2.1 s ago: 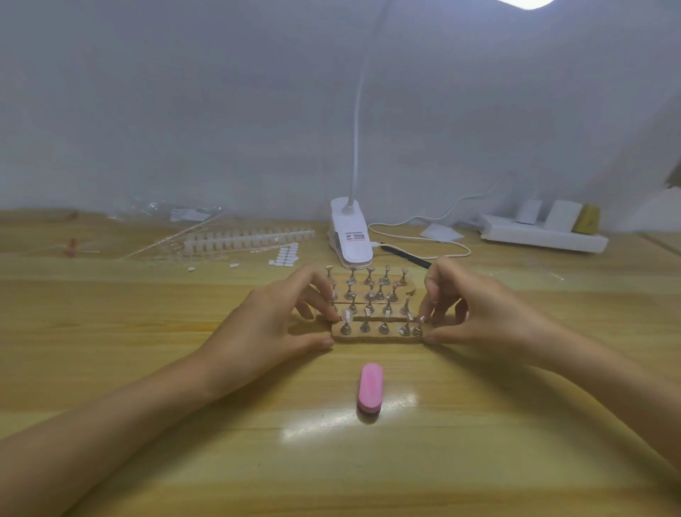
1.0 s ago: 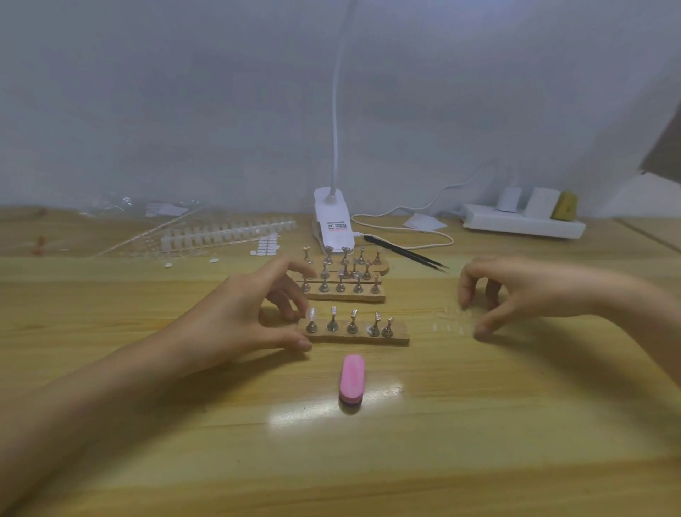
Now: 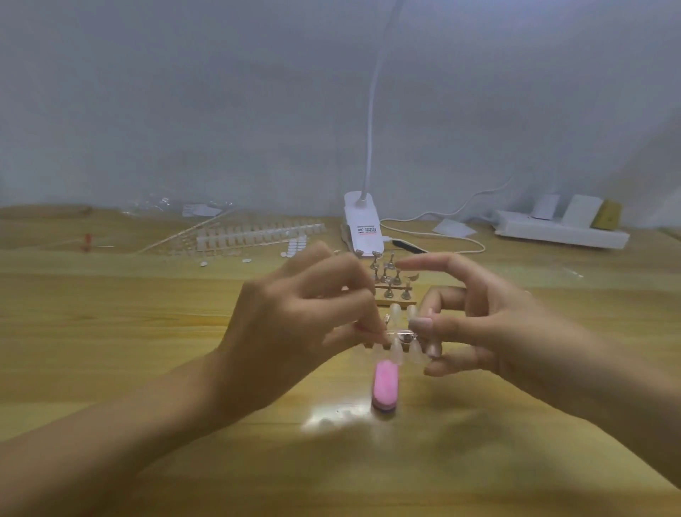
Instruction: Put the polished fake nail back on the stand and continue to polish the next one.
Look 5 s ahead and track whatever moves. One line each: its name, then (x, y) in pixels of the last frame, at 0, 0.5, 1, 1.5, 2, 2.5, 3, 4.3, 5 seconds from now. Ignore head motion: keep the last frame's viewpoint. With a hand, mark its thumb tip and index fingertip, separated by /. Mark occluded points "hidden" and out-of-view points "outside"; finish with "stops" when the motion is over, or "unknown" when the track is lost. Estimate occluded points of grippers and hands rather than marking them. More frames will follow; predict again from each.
pink and purple buffing sponge: (385, 385) (385, 385) (385, 385) (402, 348) (401, 351) (388, 355) (390, 360) (385, 360) (394, 354)
clear strip of fake nail tips: (399, 334) (440, 292) (459, 304) (479, 317) (500, 331) (500, 331) (500, 331) hidden hidden
clear fake nail tip: (380, 329) (356, 272) (347, 328) (347, 333) (375, 325) (377, 338) (380, 343) (385, 333) (386, 333)
left hand: (394, 323)/(365, 320) (359, 265)/(347, 282) (358, 333)/(347, 336) (351, 330)/(345, 338) (372, 324)/(369, 320) (379, 341)/(377, 345) (378, 347)/(384, 343) (388, 332)/(377, 333) (389, 328)/(382, 336)
right hand: (416, 338)/(391, 263) (466, 283)/(457, 263) (418, 384)/(398, 353) (395, 354)/(380, 344) (399, 353)/(399, 343) (391, 349)/(394, 339) (388, 361)/(388, 350) (379, 360)/(386, 333) (390, 349)/(412, 328)

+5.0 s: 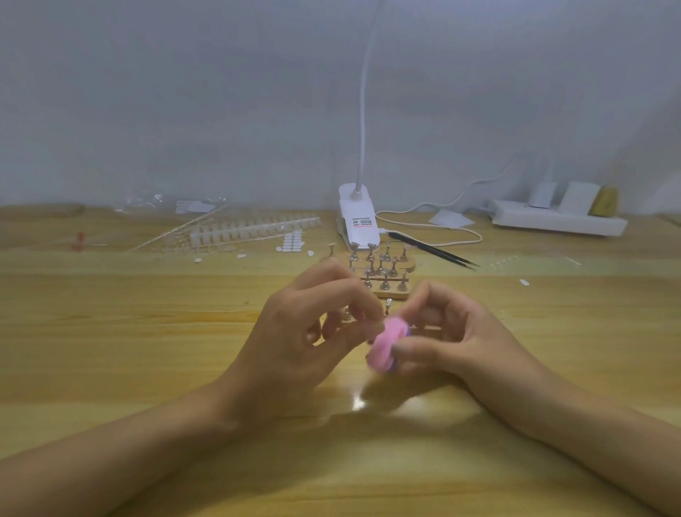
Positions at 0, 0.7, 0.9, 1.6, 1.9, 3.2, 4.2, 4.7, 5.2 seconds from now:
pink and purple buffing sponge: (388, 344) (386, 349) (397, 329) (390, 346) (383, 361) (387, 355) (387, 355) (389, 338) (401, 315)
left hand: (383, 318)/(377, 327) (379, 322)/(373, 333) (382, 323)/(376, 332) (387, 327)/(382, 335) (386, 330)/(381, 339) (394, 339)/(383, 341) (385, 332)/(375, 335) (386, 331)/(374, 333) (382, 327)/(369, 330)
right hand: (385, 340)/(406, 319) (382, 349)/(403, 323) (384, 341)/(410, 317) (386, 351)/(403, 323) (380, 362)/(399, 332) (384, 352)/(404, 325) (381, 346)/(406, 325) (388, 331)/(409, 317) (393, 323)/(416, 308)

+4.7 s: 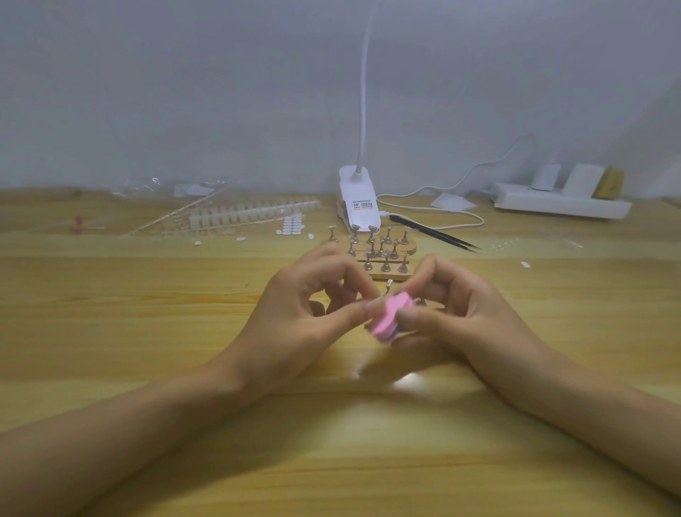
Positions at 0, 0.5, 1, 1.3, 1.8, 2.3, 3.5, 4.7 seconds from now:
pink and purple buffing sponge: (390, 317) (402, 294) (403, 295) (386, 336) (391, 315) (403, 297) (398, 316) (392, 323)
right hand: (389, 310)/(410, 296) (394, 302)/(417, 288) (396, 301)/(417, 288) (385, 322)/(407, 302) (385, 315)/(406, 297) (400, 302)/(414, 288) (397, 299)/(404, 293) (393, 314)/(410, 295)

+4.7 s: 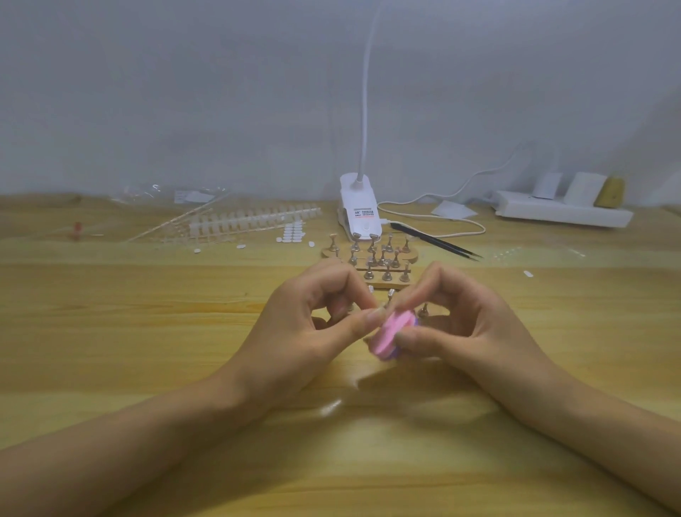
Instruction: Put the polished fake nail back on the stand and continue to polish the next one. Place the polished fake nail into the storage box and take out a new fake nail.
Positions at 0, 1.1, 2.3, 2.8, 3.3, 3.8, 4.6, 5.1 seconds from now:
wooden nail stand with five metal pegs: (388, 305) (388, 305) (389, 314) (386, 309) (387, 311) (406, 314) stops
pink and purple buffing sponge: (394, 335) (403, 336) (415, 348) (415, 348) (415, 348) (414, 349) (547, 295) (660, 331)
clear fake nail tip: (385, 311) (376, 304) (372, 288) stops
left hand: (393, 316)/(374, 320) (379, 306)/(371, 315) (375, 312)/(366, 254) (381, 299)/(376, 246) (370, 303)/(375, 250) (286, 389)/(310, 278) (428, 291)/(470, 275) unknown
right hand: (396, 326)/(412, 306) (394, 340)/(412, 314) (365, 299)/(376, 280) (357, 304)/(371, 290) (357, 311)/(371, 300) (409, 362)/(404, 331) (536, 306)/(545, 292) unknown

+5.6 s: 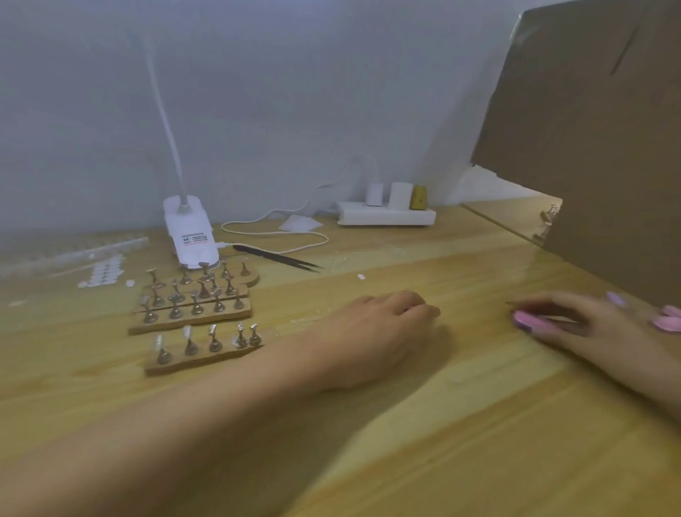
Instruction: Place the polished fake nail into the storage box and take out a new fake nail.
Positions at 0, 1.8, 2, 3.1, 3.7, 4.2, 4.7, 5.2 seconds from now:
wooden nail stand with five metal pegs: (211, 352) (201, 355) (206, 352) (154, 369) stops
pink and purple buffing sponge: (535, 323) hidden (496, 273) (313, 338) (288, 384) (283, 389) (351, 305) (268, 335)
clear strip of fake nail tips: (309, 320) (309, 320) (309, 320) (210, 392) (193, 413) (184, 407) (265, 323) hidden
clear fake nail tip: hidden hidden hidden hidden (187, 395) (179, 376) (174, 365) (178, 357)
left hand: (415, 336)/(436, 301) (166, 369)/(178, 302) (172, 364)/(184, 298) (203, 368)/(203, 349) (194, 398)/(182, 394) (191, 375)/(160, 391) (183, 371)/(164, 379) (185, 362)/(161, 378)

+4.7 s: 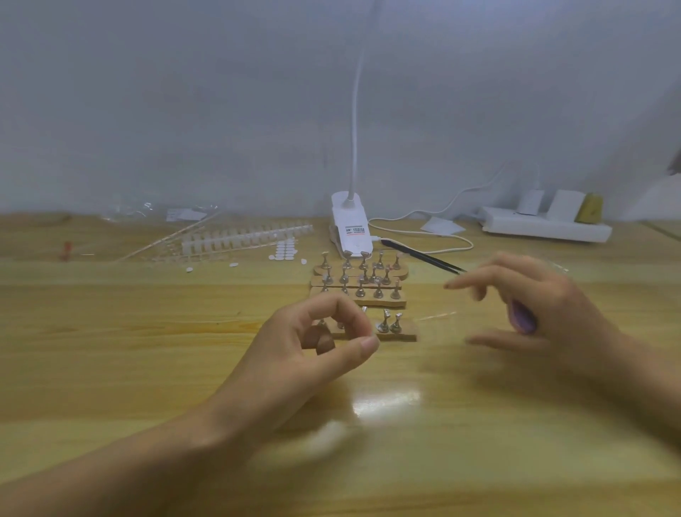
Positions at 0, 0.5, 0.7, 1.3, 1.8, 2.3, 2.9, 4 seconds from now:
pink and purple buffing sponge: (521, 317) (430, 329) (400, 354) (383, 371) (392, 348) (402, 327) (387, 361) (389, 352)
left hand: (385, 342)/(367, 345) (376, 336)/(359, 344) (373, 332)/(360, 337) (380, 351)/(368, 352) (380, 349)/(370, 351) (381, 341)/(359, 349) (381, 341)/(360, 349) (375, 336)/(359, 345)
right hand: (459, 332)/(447, 291) (422, 348)/(404, 338) (387, 377)/(365, 342) (379, 371)/(386, 326) (384, 368)/(394, 308) (390, 342)/(412, 324) (384, 362)/(404, 337) (387, 358)/(407, 329)

